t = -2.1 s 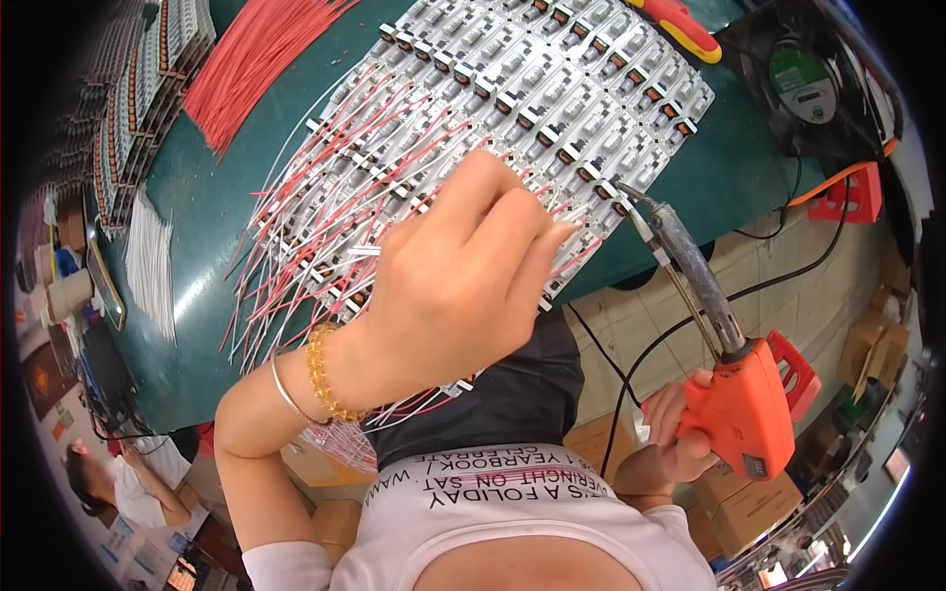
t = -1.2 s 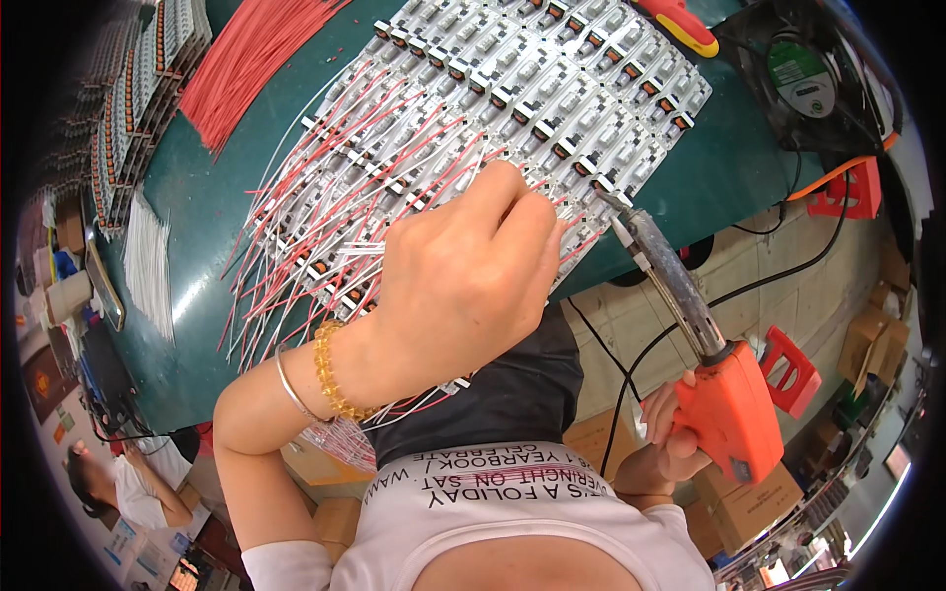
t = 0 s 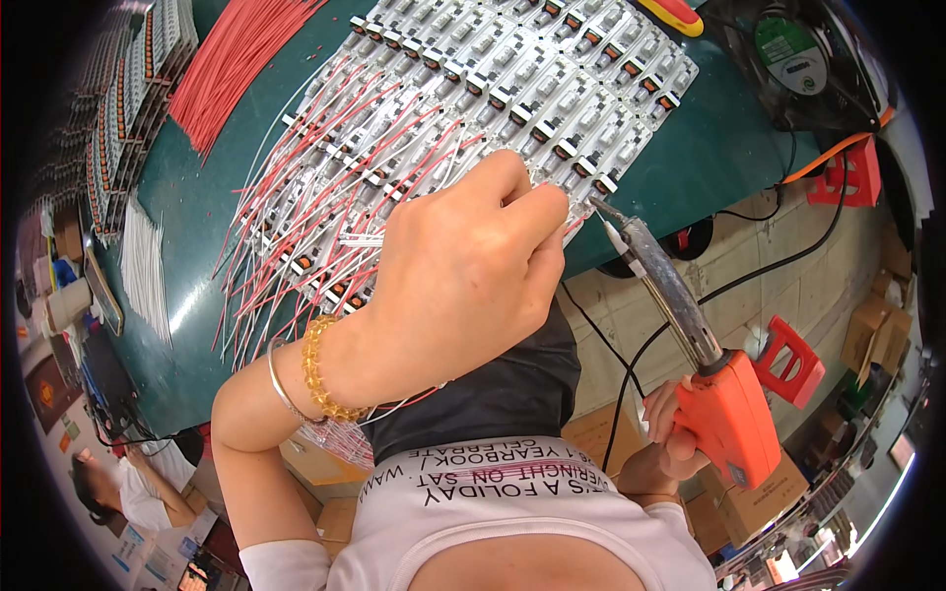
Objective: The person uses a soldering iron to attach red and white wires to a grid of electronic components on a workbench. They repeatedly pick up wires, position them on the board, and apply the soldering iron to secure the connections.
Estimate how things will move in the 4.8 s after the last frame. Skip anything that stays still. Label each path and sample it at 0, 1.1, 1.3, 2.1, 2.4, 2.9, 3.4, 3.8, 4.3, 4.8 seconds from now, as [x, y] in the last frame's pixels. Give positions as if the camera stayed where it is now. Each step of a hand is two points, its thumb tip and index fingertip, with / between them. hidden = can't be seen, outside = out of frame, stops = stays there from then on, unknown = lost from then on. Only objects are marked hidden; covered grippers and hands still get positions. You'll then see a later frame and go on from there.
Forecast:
orange soldering gun: [721, 387] [836, 183] [702, 34] [702, 40] [699, 26] [679, 39] [695, 49] [687, 54] [689, 56] hidden
single white wire: hidden [345, 26] [375, 14] [394, 18] [377, 18] [435, 7] [435, 1] outside [441, 1] hidden
left hand: [541, 231]/[533, 234] outside/[357, 15] outside/[388, 7] [413, 3]/[393, 20] outside [425, 18]/[402, 25] [427, 16]/[403, 22] [427, 14]/[404, 22] [432, 12]/[405, 21] [437, 9]/[411, 19]
right hand: [668, 451]/[676, 382] [766, 308]/[765, 168] [697, 135]/[704, 95] [687, 117]/[694, 94] [706, 101]/[685, 81] [685, 115]/[676, 108] [677, 151]/[681, 104] [657, 168]/[675, 98] [668, 178]/[680, 106] [854, 162]/[805, 72]

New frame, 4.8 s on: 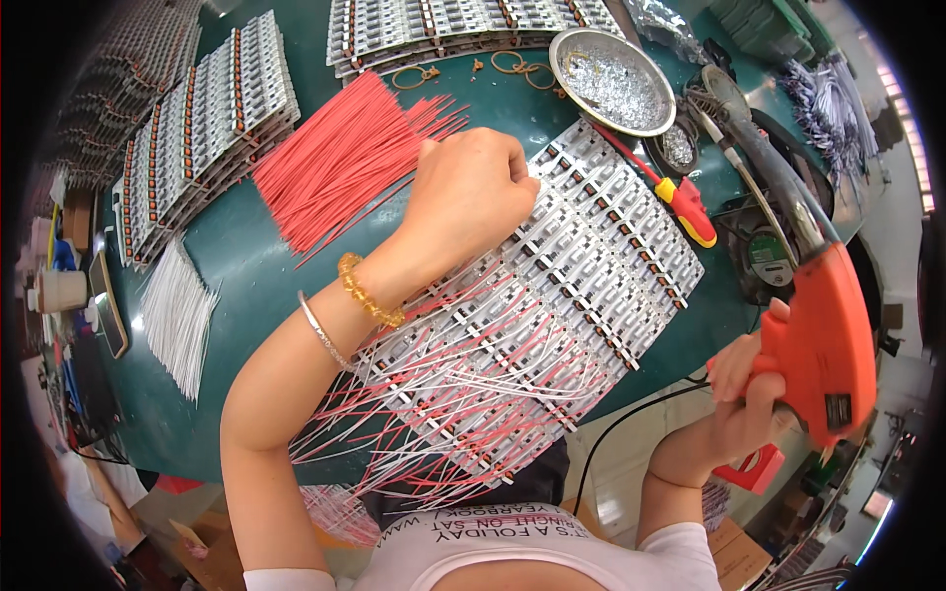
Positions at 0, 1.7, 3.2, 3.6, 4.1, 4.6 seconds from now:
orange soldering gun: [825, 295] [710, 397] [637, 377] [662, 399] [637, 395] [638, 400]
small bunch of white wires: hidden [198, 307] [434, 264] [440, 276] [450, 288] [452, 285]
left hand: [530, 187]/[504, 185] [201, 306]/[197, 312] [432, 277]/[413, 285] [424, 289]/[412, 292] [438, 298]/[423, 306] [440, 295]/[424, 304]
right hand: [775, 375]/[772, 297] [665, 473]/[656, 387] [593, 463]/[612, 383] [607, 480]/[623, 396] [601, 473]/[605, 405] [601, 479]/[612, 400]

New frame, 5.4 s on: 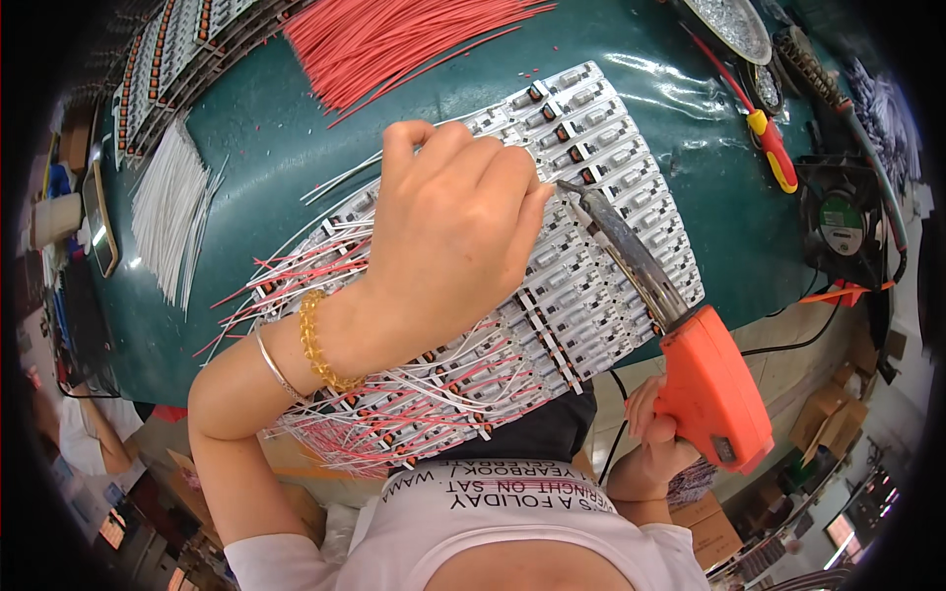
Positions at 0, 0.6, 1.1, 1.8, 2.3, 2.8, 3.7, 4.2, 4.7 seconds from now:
orange soldering gun: [701, 352] [720, 366] [708, 370] [709, 378] [708, 393] [712, 395] [691, 401] [717, 402] [711, 399]
small bunch of white wires: [551, 185] [551, 172] [555, 206] [555, 204] [568, 225] [571, 223] [573, 239] [581, 237] hidden
left hand: [531, 190]/[516, 203] [533, 176]/[517, 183] [538, 216]/[520, 228] [538, 217]/[522, 222] [552, 233]/[540, 244] [553, 230]/[542, 243] [555, 246]/[548, 246] stops
right hand: [640, 430]/[665, 361] [671, 449]/[673, 356] [649, 448]/[674, 370] [661, 452]/[679, 366] [649, 467]/[674, 381] [655, 463]/[672, 384] [632, 461]/[646, 413] [676, 467]/[689, 382] [663, 459]/[676, 382]

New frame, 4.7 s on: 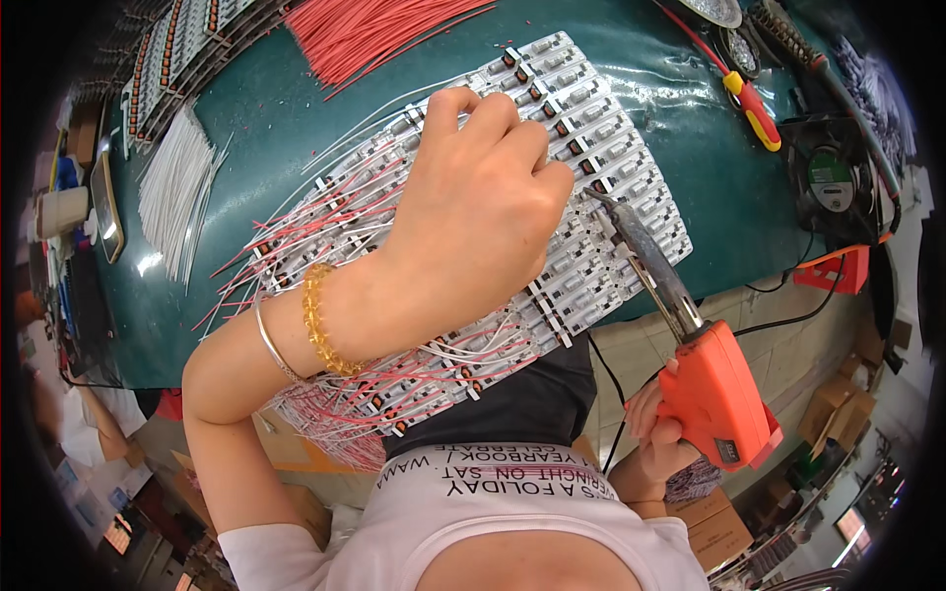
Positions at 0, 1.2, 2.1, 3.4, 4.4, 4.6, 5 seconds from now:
orange soldering gun: [711, 365] [746, 360] [698, 377] [706, 397] [700, 407] [705, 411] [711, 418]
few white wires: hidden [171, 169] [571, 212] [581, 238] [593, 257] stops
left hand: [539, 200]/[532, 198] [167, 177]/[165, 166] [551, 218]/[540, 226] [558, 245]/[551, 256] [566, 259]/[565, 271] [568, 259]/[564, 271] [566, 254]/[570, 261]
right hand: [664, 428]/[674, 352] [697, 428]/[702, 347] [655, 441]/[656, 389] [653, 461]/[660, 404] [648, 471]/[661, 417] [658, 474]/[668, 400] [672, 466]/[673, 394]

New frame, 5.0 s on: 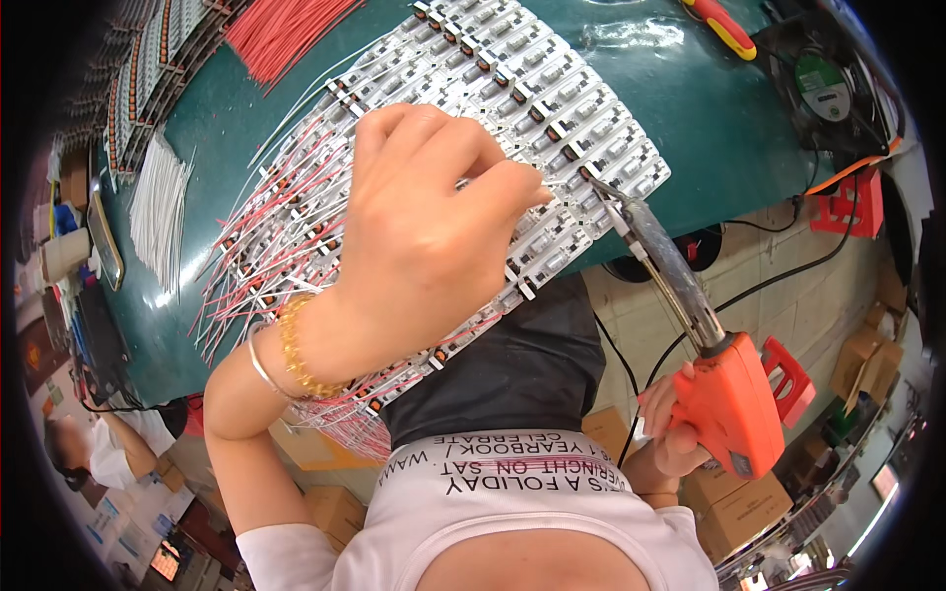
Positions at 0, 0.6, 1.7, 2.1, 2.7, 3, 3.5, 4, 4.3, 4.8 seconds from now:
orange soldering gun: [727, 375] [703, 380] [763, 345] [767, 369] [718, 391] [705, 393] [725, 393] [773, 310] [751, 290] [717, 169]
few white wires: [556, 195] [566, 210] [476, 232] [476, 232] hidden hidden hidden hidden hidden hidden
single white wire: hidden hidden [179, 180] [196, 170] [580, 231] [578, 234] [585, 227] [432, 295] [432, 295] hidden
small bunch of red wires: hidden hidden hidden hidden hidden hidden hidden outside outside [379, 61]
left hand: [515, 196]/[514, 202] [542, 215]/[541, 223] [168, 185]/[164, 187] [206, 193]/[198, 184] [545, 240]/[541, 240] [542, 239]/[542, 240] [547, 239]/[548, 238] outside outside [373, 79]/[357, 92]
right hand: [684, 435]/[683, 351] [659, 440]/[652, 417] [710, 419]/[715, 324] [717, 439]/[722, 339] [672, 459]/[673, 399] [658, 452]/[656, 410] [673, 454]/[673, 382] [684, 377]/[694, 358] [664, 345]/[678, 333] [670, 295]/[672, 200]

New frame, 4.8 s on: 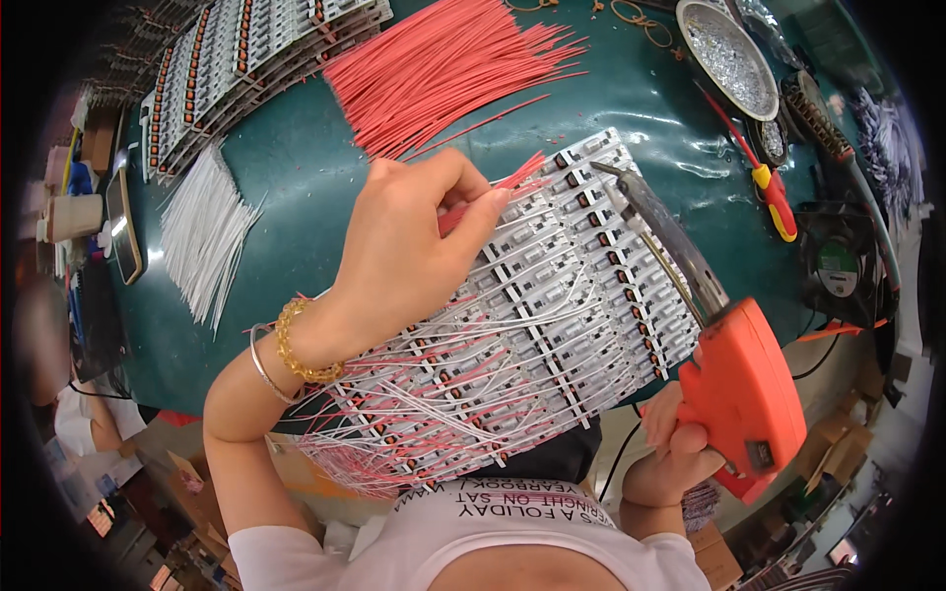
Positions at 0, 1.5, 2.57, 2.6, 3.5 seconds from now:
orange soldering gun: [738, 347] [722, 363] [729, 386] [731, 388] [708, 381]
small bunch of red wires: [506, 185] [518, 200] [534, 181] [536, 187] [527, 222]
left hand: [498, 203]/[476, 208] [512, 217]/[488, 230] [508, 212]/[492, 218] [507, 214]/[490, 220] [515, 242]/[496, 249]
right hand: [685, 440]/[696, 352] [671, 449]/[686, 363] [679, 460]/[696, 376] [680, 461]/[697, 377] [661, 445]/[679, 379]

